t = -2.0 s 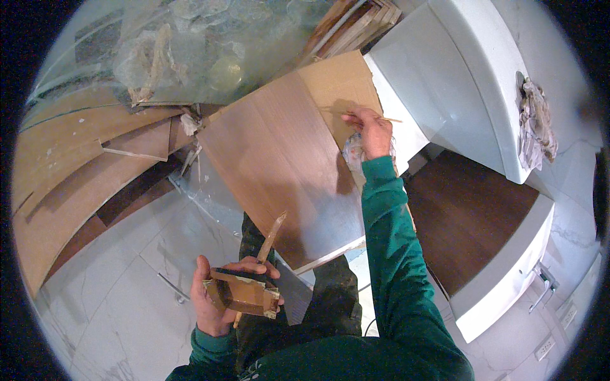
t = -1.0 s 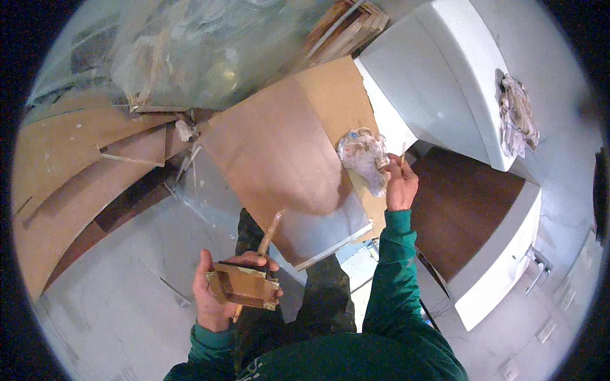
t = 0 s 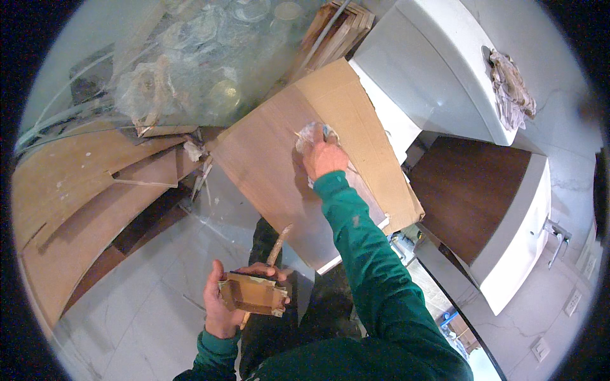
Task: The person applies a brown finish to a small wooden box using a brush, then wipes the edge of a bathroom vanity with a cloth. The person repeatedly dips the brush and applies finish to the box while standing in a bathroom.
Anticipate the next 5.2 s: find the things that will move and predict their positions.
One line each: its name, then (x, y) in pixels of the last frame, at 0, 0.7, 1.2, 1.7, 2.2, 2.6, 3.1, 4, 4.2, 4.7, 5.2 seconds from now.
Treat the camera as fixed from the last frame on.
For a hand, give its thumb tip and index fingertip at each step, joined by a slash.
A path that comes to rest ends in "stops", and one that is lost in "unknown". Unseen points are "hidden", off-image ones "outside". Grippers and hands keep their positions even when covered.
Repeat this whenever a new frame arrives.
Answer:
small taped tray of brown finish: (253, 295) (244, 296) (245, 296) (225, 300) (233, 305) (256, 355) outside outside outside (486, 371) (502, 380)
thin paintbrush: (319, 150) (324, 146) (320, 147) (376, 164) (381, 173) (435, 305) (455, 357) (478, 326) (498, 353) hidden hidden
thick wooden paintbrush: (269, 265) (258, 268) (259, 268) (244, 270) (258, 275) (287, 342) outside outside outside (485, 372) outside
small stained white cloth: (315, 145) (321, 146) (313, 144) (377, 155) (376, 151) (372, 146) stops
left hand: (209, 256)/(268, 270) (200, 259)/(256, 270) (199, 257)/(256, 270) (188, 258)/(241, 269) (191, 258)/(253, 277) (203, 321)/(292, 331) unknown
right hand: (308, 149)/(322, 127) (316, 145)/(332, 130) (305, 147)/(317, 139) (366, 161)/(382, 143) (378, 172)/(395, 160) (442, 298)/(429, 287) (471, 356)/(461, 342) (481, 325)/(480, 314) (500, 355)/(502, 346) unknown

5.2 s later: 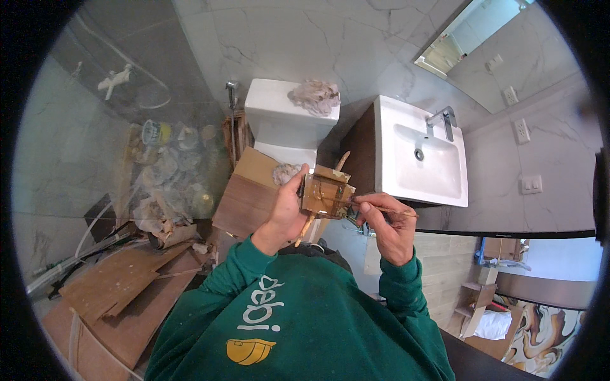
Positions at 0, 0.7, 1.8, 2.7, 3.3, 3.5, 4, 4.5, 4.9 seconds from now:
small taped tray of brown finish: (325, 193) (334, 197) (326, 178) (323, 174) (317, 170) (313, 170) (298, 172) (274, 180) (292, 205)
thin paintbrush: (367, 206) (382, 209) (378, 233) (375, 234) (364, 236) (350, 233) (338, 235) (385, 166) (372, 150)
thick wooden paintbrush: (322, 195) (332, 199) (321, 203) (318, 200) (312, 196) (310, 195) (296, 192) (283, 166) (296, 192)
left hand: (302, 165)/(329, 173) (314, 167)/(344, 178) (298, 158)/(335, 157) (297, 156)/(331, 152) (290, 151)/(324, 149) (285, 151)/(320, 150) (272, 154)/(308, 152) (250, 163)/(279, 158) (267, 189)/(294, 193)
right hand: (366, 203)/(360, 199) (382, 206)/(377, 203) (376, 237)/(375, 226) (371, 241)/(371, 227) (360, 240)/(357, 229) (348, 239)/(344, 227) (331, 240)/(328, 226) (385, 172)/(382, 160) (370, 157)/(369, 144)

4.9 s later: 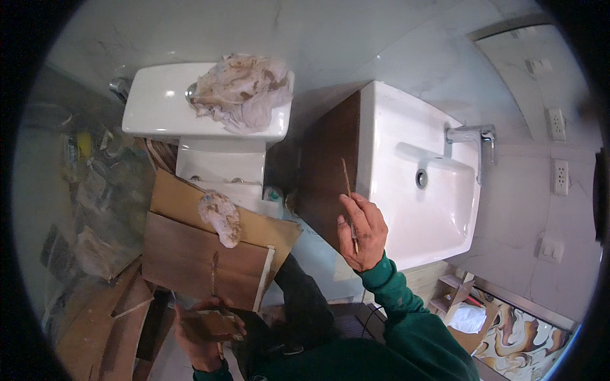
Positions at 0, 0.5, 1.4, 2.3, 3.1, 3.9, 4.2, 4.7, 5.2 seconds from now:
small taped tray of brown finish: (210, 326) (227, 308) (201, 303) (205, 301) (206, 305) (207, 302) (207, 301) (208, 302) (200, 308)
thin paintbrush: (351, 208) (350, 201) (354, 121) (354, 112) (353, 114) (353, 110) (353, 110) (343, 126) (335, 234)
thick wooden paintbrush: (214, 297) (230, 283) (206, 280) (210, 278) (211, 283) (212, 280) (212, 280) (213, 280) (205, 288)
left hand: (169, 303)/(211, 300) (191, 287)/(231, 288) (169, 280)/(202, 280) (174, 277)/(210, 280) (174, 282)/(208, 283) (175, 279)/(209, 280) (176, 279)/(211, 280) (174, 281)/(212, 280) (169, 285)/(203, 285)
right hand: (345, 219)/(345, 197) (346, 215)/(345, 192) (345, 134)/(349, 114) (346, 128)/(349, 107) (345, 131)/(349, 111) (344, 129)/(350, 109) (344, 129)/(350, 109) (337, 147)/(340, 125) (327, 255)/(323, 235)

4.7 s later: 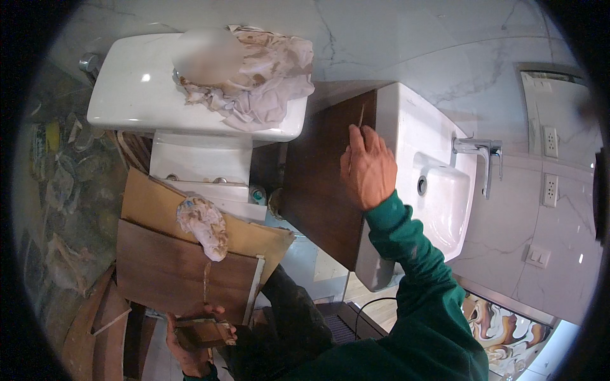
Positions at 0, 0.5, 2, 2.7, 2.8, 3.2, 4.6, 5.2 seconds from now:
small taped tray of brown finish: (204, 333) (195, 339) (298, 324) (311, 317) (312, 318) (311, 321) (217, 300) (222, 302)
thin paintbrush: (359, 129) (358, 255) (349, 306) (367, 303) (368, 304) (368, 306) (239, 326) (241, 332)
thick wooden paintbrush: (206, 307) (198, 316) (299, 300) (303, 304) (304, 307) (300, 311) (211, 295) (218, 294)
left hand: (161, 311)/(205, 307) (155, 316)/(194, 313) (270, 295)/(303, 291) (275, 289)/(301, 281) (278, 290)/(307, 282) (273, 292)/(300, 283) (174, 285)/(204, 279) (176, 287)/(211, 278)
right hand: (350, 151)/(356, 127) (346, 277)/(347, 258) (295, 341)/(337, 316) (315, 336)/(357, 314) (316, 336)/(357, 315) (313, 336)/(353, 316) (239, 309)/(223, 299) (235, 311)/(229, 318)

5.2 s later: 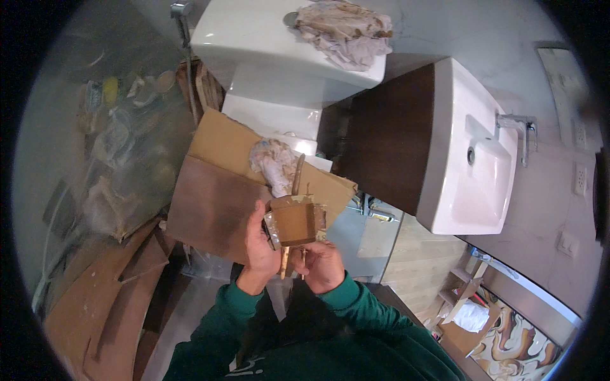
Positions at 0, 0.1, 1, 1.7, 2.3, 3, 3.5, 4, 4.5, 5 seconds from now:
small taped tray of brown finish: (295, 223) (297, 222) (303, 220) (303, 225) (323, 241) (355, 276) (401, 292) (426, 293) (427, 287) (422, 295)
thin paintbrush: (304, 262) hidden hidden (362, 204) (351, 217) (385, 244) (432, 256) (453, 260) (454, 254) (453, 263)
thick wooden paintbrush: (292, 214) (295, 214) (312, 213) (349, 211) (344, 222) (381, 244) (427, 256) (448, 261) (449, 255) (448, 262)
small stained white cloth: (274, 165) (274, 165) (274, 165) (274, 165) (274, 165) (272, 167) (359, 163) (374, 158) (359, 166) (428, 271)
left hand: (250, 201)/(286, 199) (257, 201)/(290, 200) (262, 191)/(302, 183) (261, 197)/(287, 194) (294, 211)/(318, 216) (272, 158)/(257, 153) (358, 151)/(357, 134) (357, 123)/(371, 124) (361, 156)/(365, 146) (395, 268)/(398, 228)
right hand: (302, 239)/(294, 245) (303, 241)/(300, 244) (318, 237)/(313, 224) (345, 203)/(327, 211) (345, 220)/(319, 217) (375, 253)/(349, 250) (426, 265)/(397, 267) (450, 270)/(423, 268) (452, 263)/(425, 262) (447, 266)/(422, 265)

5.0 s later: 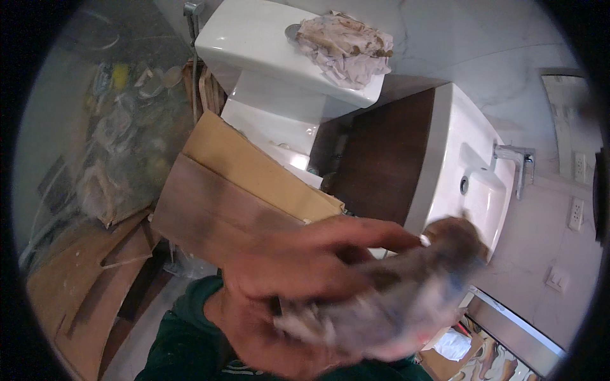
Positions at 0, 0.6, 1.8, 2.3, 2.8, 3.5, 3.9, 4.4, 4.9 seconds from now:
small taped tray of brown finish: (396, 322) (389, 329) (445, 305) (451, 302) (452, 303) (449, 306) (445, 311) (442, 312) (439, 310)
thin paintbrush: (433, 292) (430, 303) (475, 274) (480, 269) (480, 271) (477, 272) (475, 279) (474, 280) (469, 278)
thick wooden paintbrush: (427, 291) (425, 300) (470, 275) (474, 272) (473, 274) (471, 275) (467, 282) (466, 284) (461, 281)
small stained white cloth: (391, 300) (315, 200) (407, 151) (406, 150) (406, 143) (392, 198) (405, 161) (401, 176) (384, 227)
left hand: (347, 293)/(364, 252) (317, 186)/(322, 161) (415, 140)/(407, 136) (414, 138)/(409, 133) (414, 128)/(409, 122) (396, 190)/(391, 183) (412, 154)/(404, 149) (404, 168)/(398, 161) (387, 222)/(383, 216)
right hand: (426, 295)/(400, 291) (422, 314)/(404, 299) (468, 288)/(452, 283) (474, 284)/(458, 276) (472, 285)/(459, 279) (470, 286)/(454, 281) (465, 294)/(449, 288) (460, 296)/(441, 293) (455, 292)/(437, 289)

